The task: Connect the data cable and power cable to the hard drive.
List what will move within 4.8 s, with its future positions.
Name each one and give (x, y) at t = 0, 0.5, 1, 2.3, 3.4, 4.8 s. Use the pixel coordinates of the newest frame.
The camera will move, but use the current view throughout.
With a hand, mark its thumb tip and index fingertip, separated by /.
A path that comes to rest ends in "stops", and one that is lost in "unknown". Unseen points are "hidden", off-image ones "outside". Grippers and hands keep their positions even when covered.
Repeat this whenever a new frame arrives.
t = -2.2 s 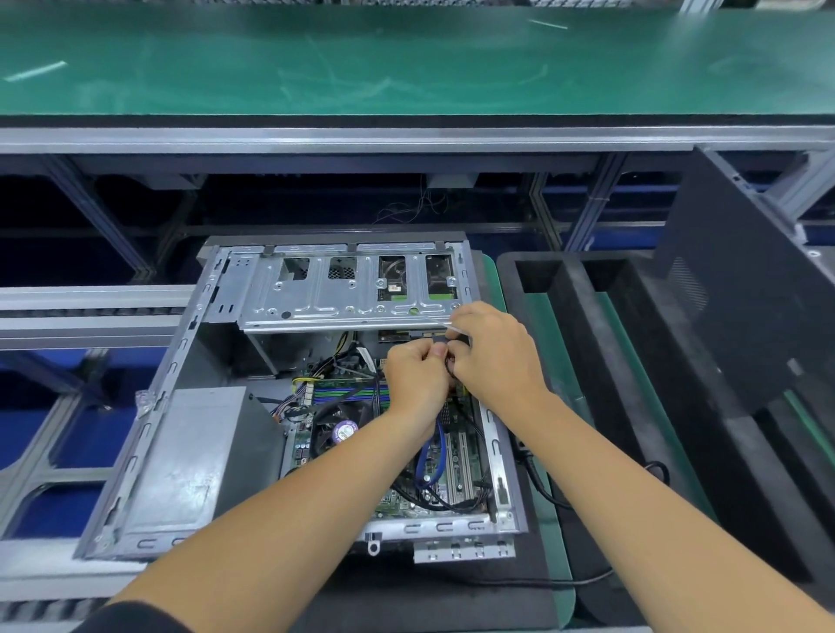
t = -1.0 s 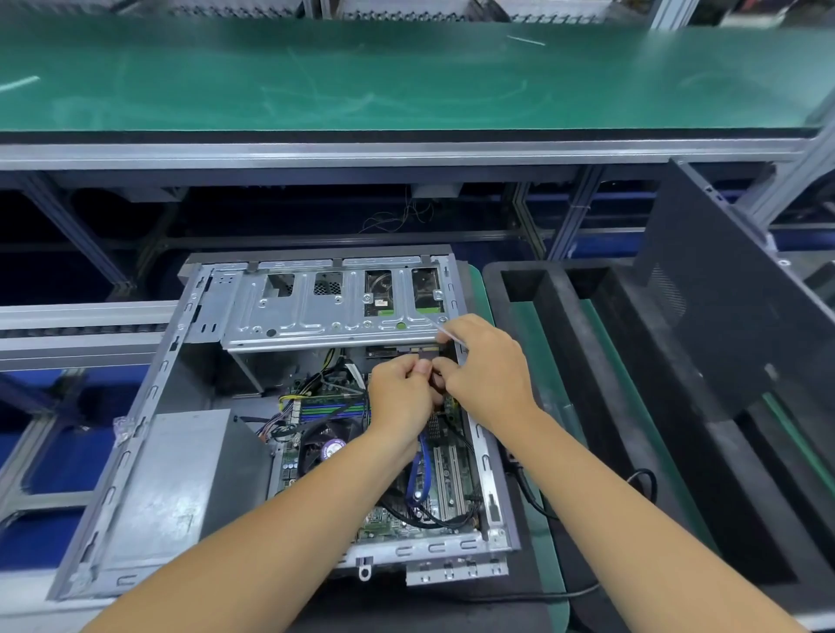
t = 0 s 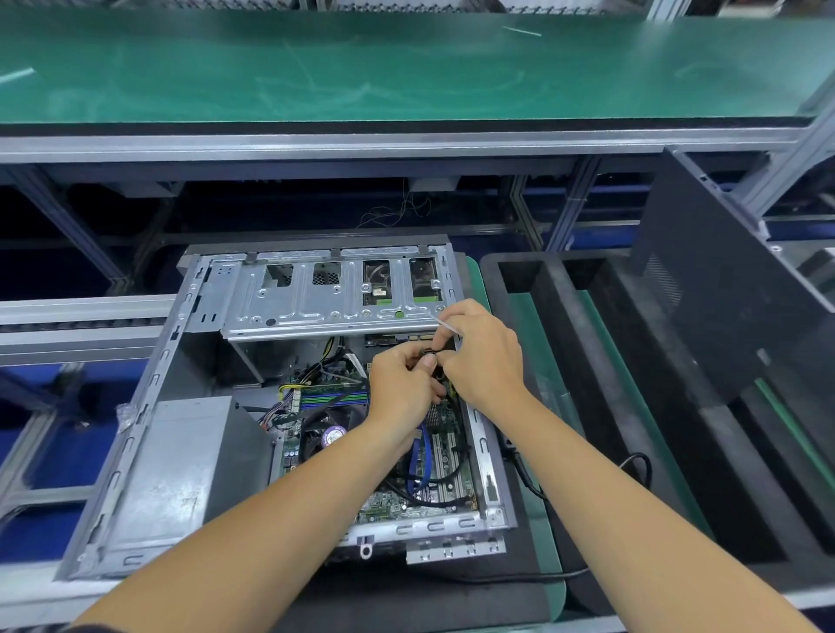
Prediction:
blue SATA data cable: (427, 454) (427, 454) (427, 454) (427, 454) (427, 454) (416, 440)
left hand: (425, 355)/(439, 343) (415, 356)/(433, 371) (420, 353)/(435, 365) (424, 348)/(432, 373) (426, 354)/(431, 376) (433, 347)/(438, 356)
right hand: (442, 353)/(436, 351) (458, 349)/(447, 326) (457, 347)/(447, 326) (441, 341)/(442, 349) (441, 345)/(442, 350) (443, 351)/(447, 341)

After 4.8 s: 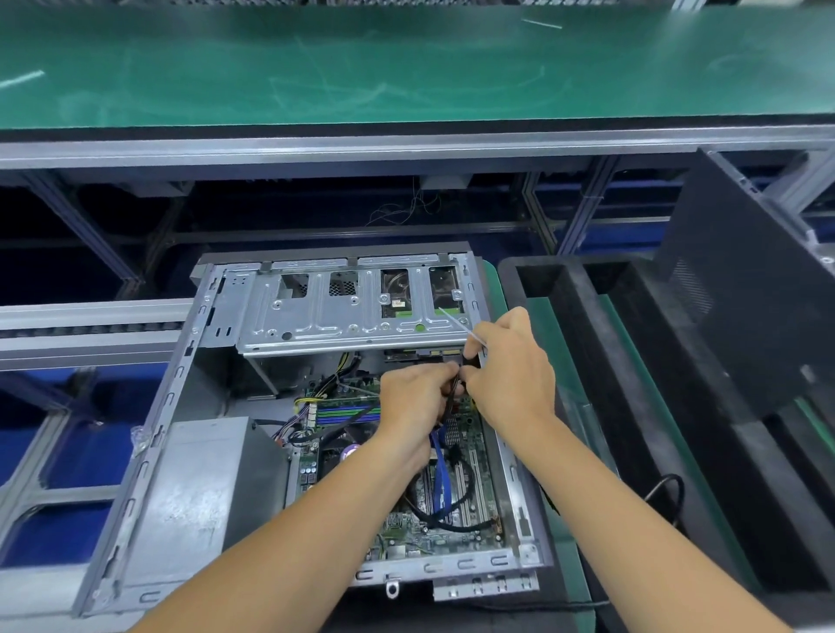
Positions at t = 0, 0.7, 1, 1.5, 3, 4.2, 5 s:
white zip tie: (463, 328) (459, 345) (466, 347) (460, 325) (460, 303) (468, 386) (441, 414)
blue SATA data cable: (441, 463) (444, 458) (447, 454) (447, 457) (439, 434) (429, 424) (425, 463)
black drive power cable: (461, 364) (459, 375) (456, 371) (449, 365) (438, 370) stops
left hand: (456, 364)/(464, 375) (454, 363)/(466, 372) (451, 358)/(458, 366) (434, 394)/(450, 367) (438, 359)/(446, 377) (421, 412)/(433, 396) (419, 382)/(429, 387)
right hand: (467, 367)/(472, 358) (470, 355)/(475, 367) (467, 358)/(476, 366) (466, 358)/(468, 353) (476, 319)/(477, 344) (435, 438)/(443, 416) (465, 403)/(447, 401)

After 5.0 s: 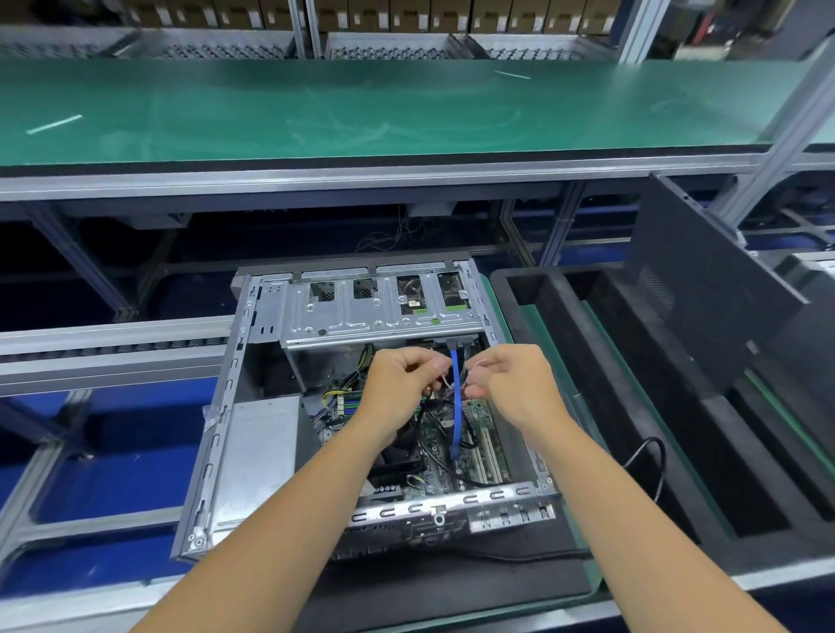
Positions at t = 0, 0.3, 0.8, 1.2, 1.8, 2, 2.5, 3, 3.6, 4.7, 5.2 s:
white zip tie: (463, 384) (463, 371) (463, 365) (467, 369) (462, 356) (455, 363) (471, 333) (489, 328) (563, 361) (477, 305) hidden
left hand: (443, 359)/(452, 362) (455, 371)/(457, 368) (468, 368)/(470, 374) (469, 373)/(472, 376) (453, 372)/(464, 366) (461, 371)/(455, 359) (439, 377)/(448, 380) (465, 332)/(474, 343) (541, 335)/(549, 332) (481, 317)/(482, 320) (166, 410)/(176, 400)
right hand: (481, 374)/(468, 372) (479, 369)/(466, 365) (465, 376)/(463, 363) (477, 375)/(462, 366) (477, 358)/(464, 353) (465, 368)/(457, 370) (487, 335)/(471, 327) (513, 315)/(500, 303) (595, 383)/(586, 391) (492, 303)/(479, 305) (244, 394)/(232, 406)

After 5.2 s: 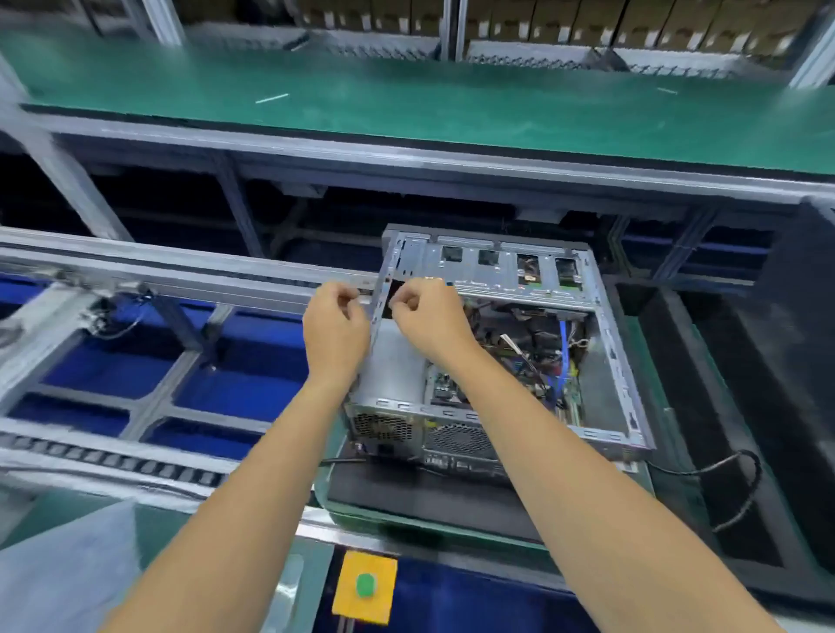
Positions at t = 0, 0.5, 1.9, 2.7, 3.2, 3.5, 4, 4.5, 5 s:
white zip tie: hidden hidden (613, 311) (582, 339) (578, 325) (575, 317) (580, 306) (572, 303) (572, 304)
left hand: (349, 299)/(357, 293) (338, 412)/(338, 411) (543, 334)/(563, 336) (551, 358)/(574, 356) (535, 337)/(549, 333) (561, 328)/(573, 322) (574, 312)/(580, 315) (568, 305)/(572, 305) (564, 305)/(569, 305)
right hand: (402, 300)/(391, 308) (376, 313)/(359, 320) (624, 323)/(621, 323) (566, 371)/(570, 349) (589, 337)/(590, 334) (587, 323)/(573, 326) (587, 310)/(579, 299) (577, 302)/(572, 295) (577, 307)/(570, 304)

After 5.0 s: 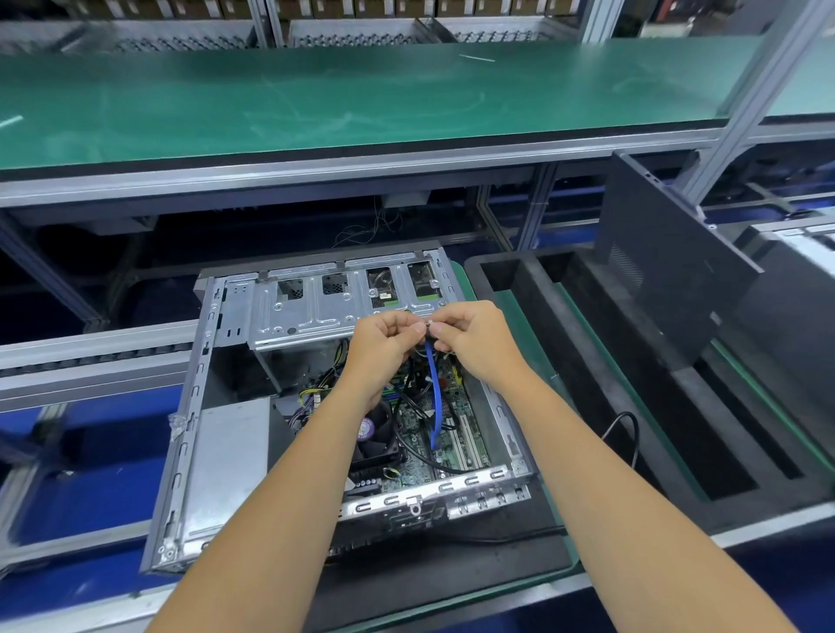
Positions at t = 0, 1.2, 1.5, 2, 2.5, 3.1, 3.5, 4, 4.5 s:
white zip tie: (428, 324) (434, 321) (436, 327) (453, 327) (451, 339) (453, 365) stops
left hand: (421, 327)/(426, 326) (433, 328)/(430, 322) (436, 330)/(440, 325) (439, 336)/(441, 341) (426, 328)/(428, 337) (361, 341)/(363, 351) (381, 391)/(383, 387) (386, 381)/(387, 377) (312, 323)/(314, 341)
right hand: (435, 324)/(427, 322) (441, 323)/(436, 321) (440, 325)/(435, 331) (481, 311)/(466, 321) (476, 301)/(469, 299) (418, 298)/(405, 298) (429, 308)/(417, 310) (433, 307)/(421, 306) (323, 327)/(322, 334)

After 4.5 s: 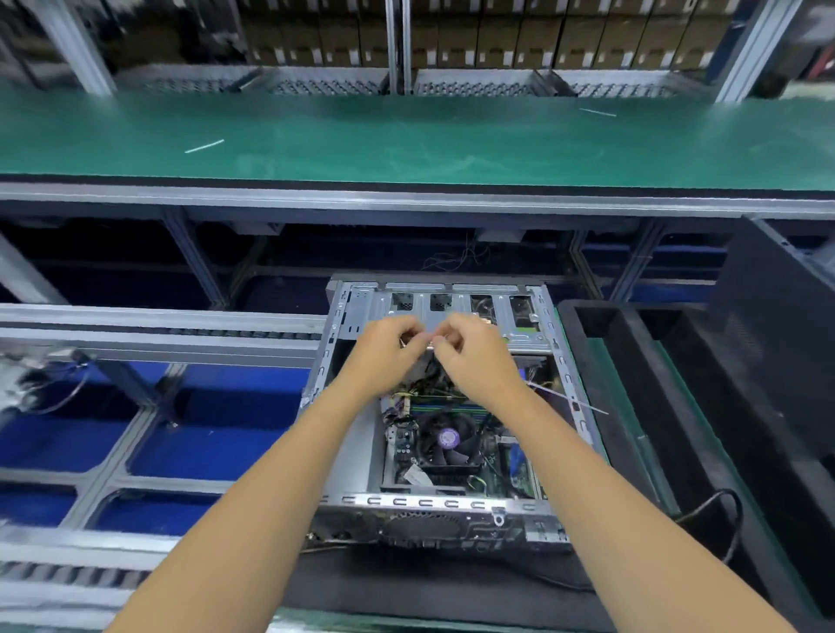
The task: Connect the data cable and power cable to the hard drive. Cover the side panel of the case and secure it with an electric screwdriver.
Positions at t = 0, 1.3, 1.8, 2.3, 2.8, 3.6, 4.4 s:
translucent white plastic bag: hidden hidden hidden hidden outside (453, 400) (478, 437)
left hand: (427, 332)/(425, 348) outside unknown
right hand: (436, 337)/(434, 343) outside unknown

